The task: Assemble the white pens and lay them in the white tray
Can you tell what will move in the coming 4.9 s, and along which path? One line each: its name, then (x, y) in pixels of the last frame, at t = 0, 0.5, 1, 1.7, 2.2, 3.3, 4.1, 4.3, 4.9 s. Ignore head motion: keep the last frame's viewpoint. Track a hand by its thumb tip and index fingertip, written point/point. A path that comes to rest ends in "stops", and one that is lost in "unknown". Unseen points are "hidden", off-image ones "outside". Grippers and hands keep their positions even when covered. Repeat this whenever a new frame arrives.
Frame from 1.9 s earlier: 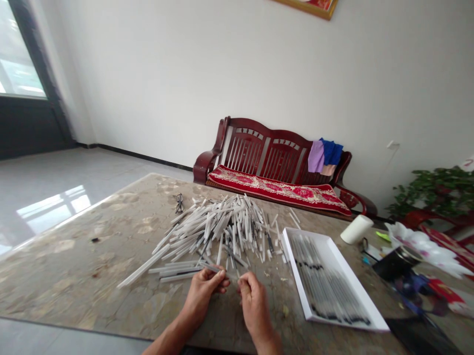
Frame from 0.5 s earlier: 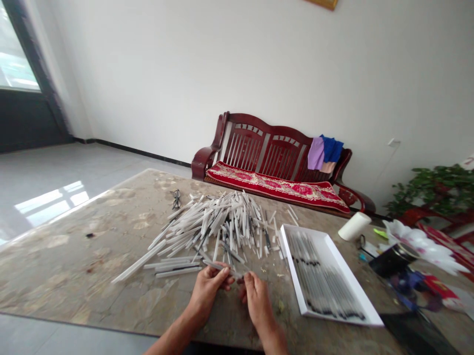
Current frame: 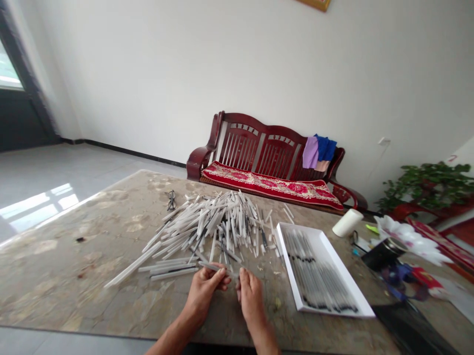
translucent white pen: (219, 270) (220, 271) (221, 271) (220, 272) (222, 276) (228, 277) (317, 259) (315, 259) hidden
left hand: (227, 269)/(223, 270) (228, 269)/(224, 270) (229, 270)/(225, 272) (230, 271)/(226, 272) (231, 275)/(228, 274) (232, 275)/(230, 275) (241, 286)/(240, 284) (242, 288)/(240, 287) (244, 293)/(242, 294)
right hand: (243, 269)/(237, 286) (242, 271)/(237, 290) (242, 273)/(237, 293) (242, 275)/(239, 289) (243, 277)/(240, 298) (243, 279)/(238, 301) (318, 251)/(317, 260) (317, 249)/(317, 258) (267, 231)/(263, 230)

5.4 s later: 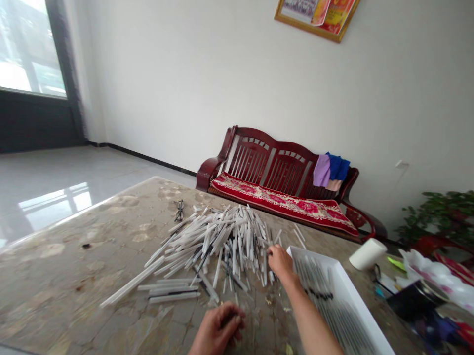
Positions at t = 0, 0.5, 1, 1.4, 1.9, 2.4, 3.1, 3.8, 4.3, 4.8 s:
translucent white pen barrel: hidden hidden (212, 294) (207, 284) (205, 281) (199, 282) (211, 285) stops
left hand: (243, 316)/(242, 319) (231, 300)/(230, 301) (226, 294)/(229, 285) (220, 285)/(222, 285) (215, 283)/(216, 284) (208, 278)/(208, 282) (225, 291)/(224, 290) (224, 288)/(220, 285) stops
right hand: (271, 254)/(266, 253) (266, 260)/(265, 253) (234, 285)/(234, 287) (257, 248)/(255, 249) (261, 249)/(259, 251) (239, 306)/(229, 298) (238, 298)/(230, 289) (253, 269)/(248, 259) (261, 273)/(253, 265) (268, 270)/(265, 263)

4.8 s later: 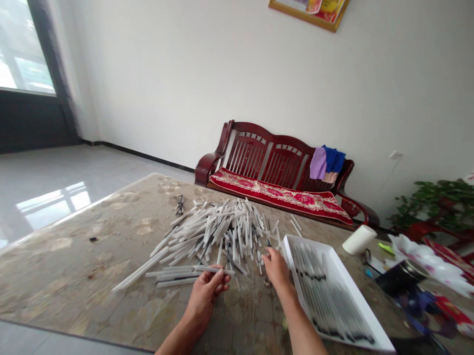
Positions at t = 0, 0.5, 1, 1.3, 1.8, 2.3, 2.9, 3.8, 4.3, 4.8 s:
small gray pen tip: hidden hidden hidden hidden (247, 269) (238, 271) (235, 272) hidden hidden hidden
left hand: (225, 271)/(221, 269) (224, 271)/(221, 269) (224, 271)/(222, 270) (224, 271)/(222, 270) (224, 270)/(219, 269) (224, 272)/(221, 270) (224, 272)/(221, 271) (229, 276)/(225, 277) stops
right hand: (266, 257)/(264, 251) (273, 258)/(269, 256) (274, 258)/(275, 255) (270, 255)/(267, 253) (248, 267)/(246, 266) (239, 272)/(239, 270) (237, 273)/(235, 273) (239, 275)/(234, 288) (240, 277)/(236, 287) (240, 277)/(236, 292)

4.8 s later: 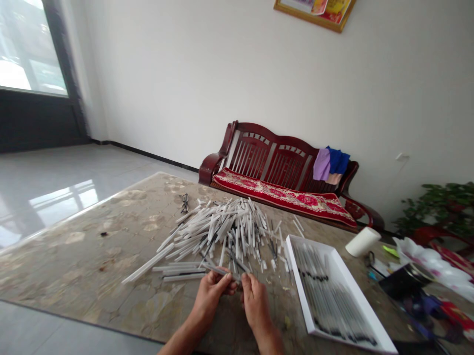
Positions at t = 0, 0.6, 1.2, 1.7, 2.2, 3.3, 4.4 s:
translucent white pen barrel: (224, 273) (227, 272) (239, 275) (242, 277) (242, 278) (249, 278) (326, 258)
translucent pen cap: hidden hidden (268, 259) (259, 268) (255, 274) (259, 272) hidden
left hand: (233, 273)/(229, 275) (233, 271)/(236, 281) (236, 279)/(241, 275) (237, 280)/(242, 277) (238, 282)/(243, 280) (243, 287)/(244, 282) (237, 279)/(238, 274)
right hand: (243, 273)/(239, 288) (271, 262)/(267, 257) (271, 257)/(269, 257) (261, 263)/(261, 263) (255, 267)/(256, 271) (252, 273)/(245, 277) (318, 250)/(316, 254)

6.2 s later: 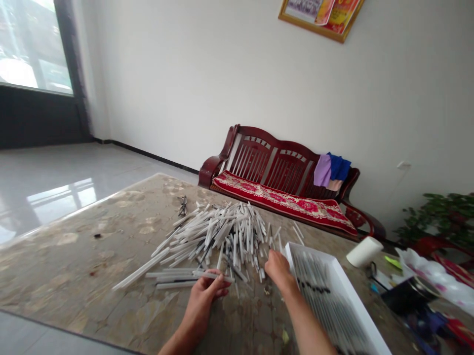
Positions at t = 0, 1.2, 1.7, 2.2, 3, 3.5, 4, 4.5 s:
thin white pen part: hidden (240, 278) (281, 251) hidden hidden hidden hidden hidden

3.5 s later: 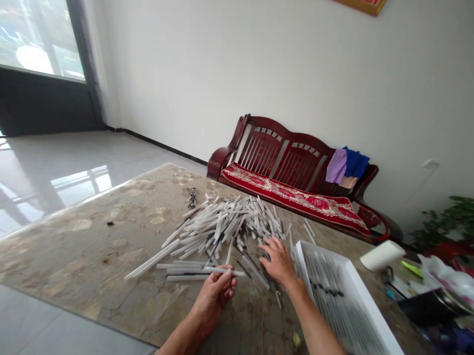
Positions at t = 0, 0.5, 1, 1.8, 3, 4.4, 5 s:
translucent white pen barrel: (224, 271) (224, 272) (225, 271) (226, 274) (226, 275) (229, 278) (232, 280)
left hand: (233, 271)/(228, 268) (234, 272)/(229, 269) (236, 272)/(231, 269) (238, 275)/(233, 271) (237, 277)/(233, 272) (241, 282)/(237, 280) (244, 285)/(239, 283)
right hand: (263, 257)/(257, 246) (248, 249)/(244, 249) (255, 273)/(259, 272) (253, 280)/(253, 275) (252, 283)/(251, 276) (253, 282)/(247, 294) (255, 282)/(250, 297)

